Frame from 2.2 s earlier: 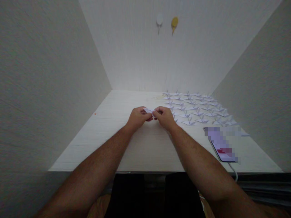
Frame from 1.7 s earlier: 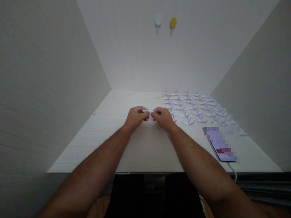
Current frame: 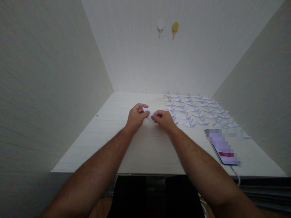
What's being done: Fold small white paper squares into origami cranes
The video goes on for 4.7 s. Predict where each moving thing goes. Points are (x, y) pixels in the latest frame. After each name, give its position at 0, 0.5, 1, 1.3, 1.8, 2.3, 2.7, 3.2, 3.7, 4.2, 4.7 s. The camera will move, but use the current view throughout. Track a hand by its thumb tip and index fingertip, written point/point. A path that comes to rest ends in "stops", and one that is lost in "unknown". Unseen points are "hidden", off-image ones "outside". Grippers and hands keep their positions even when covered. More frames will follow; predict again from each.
left hand: (150, 113)/(148, 108) (150, 113)/(145, 107) (151, 115)/(146, 107) (152, 114)/(148, 106) (153, 115)/(149, 106) (151, 114)/(148, 107) (152, 114)/(148, 107) (152, 113)/(148, 114) (155, 116)/(150, 118) stops

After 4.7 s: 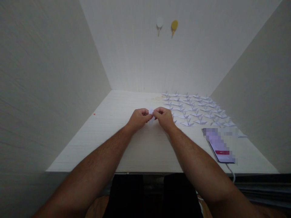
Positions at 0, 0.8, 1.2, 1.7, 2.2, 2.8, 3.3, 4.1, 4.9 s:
small white folded origami paper: (151, 114) (147, 110) (151, 113) (150, 113) (149, 113) (149, 114) (149, 115) (149, 114) (147, 110)
left hand: (153, 116)/(149, 118) (148, 109)/(145, 112) (148, 114)/(153, 109) (151, 114)/(149, 114) (150, 115)/(148, 117) (149, 114)/(149, 117) (149, 113)/(148, 116) (150, 111)/(147, 114) (150, 111)/(149, 112)
right hand: (154, 113)/(154, 114) (156, 111)/(154, 110) (153, 111)/(154, 114) (152, 113)/(152, 115) (152, 114)/(152, 115) (152, 114)/(150, 114) (151, 114)/(149, 115) (150, 115)/(147, 113) (152, 111)/(152, 113)

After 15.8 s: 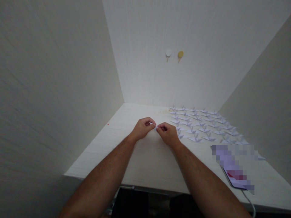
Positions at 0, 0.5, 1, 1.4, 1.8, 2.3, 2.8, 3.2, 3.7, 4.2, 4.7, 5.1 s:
small white folded origami paper: (156, 127) (154, 126) (156, 128) (156, 134) (156, 148) (158, 163) (158, 162) (160, 162) (159, 162) (162, 164) (163, 166) (162, 155)
left hand: (156, 126)/(154, 126) (158, 128)/(155, 127) (157, 127)/(156, 127) (157, 133)/(156, 132) (157, 147)/(156, 146) (157, 160)/(157, 158) (157, 158)/(156, 157) (159, 162)/(158, 153) (160, 163)/(158, 156) (159, 165)/(159, 167) (159, 166)/(159, 168) (159, 156)/(158, 159)
right hand: (157, 128)/(158, 129) (156, 128)/(157, 130) (158, 129)/(159, 131) (158, 134)/(158, 137) (159, 149)/(159, 151) (160, 166)/(161, 167) (162, 165)/(162, 165) (163, 163)/(163, 163) (161, 164)/(161, 162) (164, 162)/(163, 160) (164, 162)/(163, 161) (162, 153)/(162, 153)

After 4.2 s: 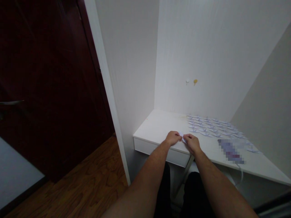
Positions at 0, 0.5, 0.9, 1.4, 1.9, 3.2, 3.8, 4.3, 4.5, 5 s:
small white folded origami paper: (182, 138) (183, 139) (182, 134) (181, 127) (181, 128) (179, 126) stops
left hand: (181, 139)/(180, 139) (180, 139)/(180, 140) (181, 134)/(180, 135) (180, 126)/(178, 127) (181, 127)/(179, 127) (180, 125)/(178, 126) (180, 124)/(176, 125) (179, 124)/(177, 125) (179, 125)/(178, 124) (180, 126)/(178, 122)
right hand: (184, 136)/(183, 137) (183, 136)/(183, 137) (182, 132)/(182, 134) (181, 125)/(180, 126) (181, 124)/(181, 125) (180, 125)/(180, 126) (180, 125)/(180, 127) (181, 125)/(181, 127) (180, 125)/(180, 127) (181, 125)/(181, 124)

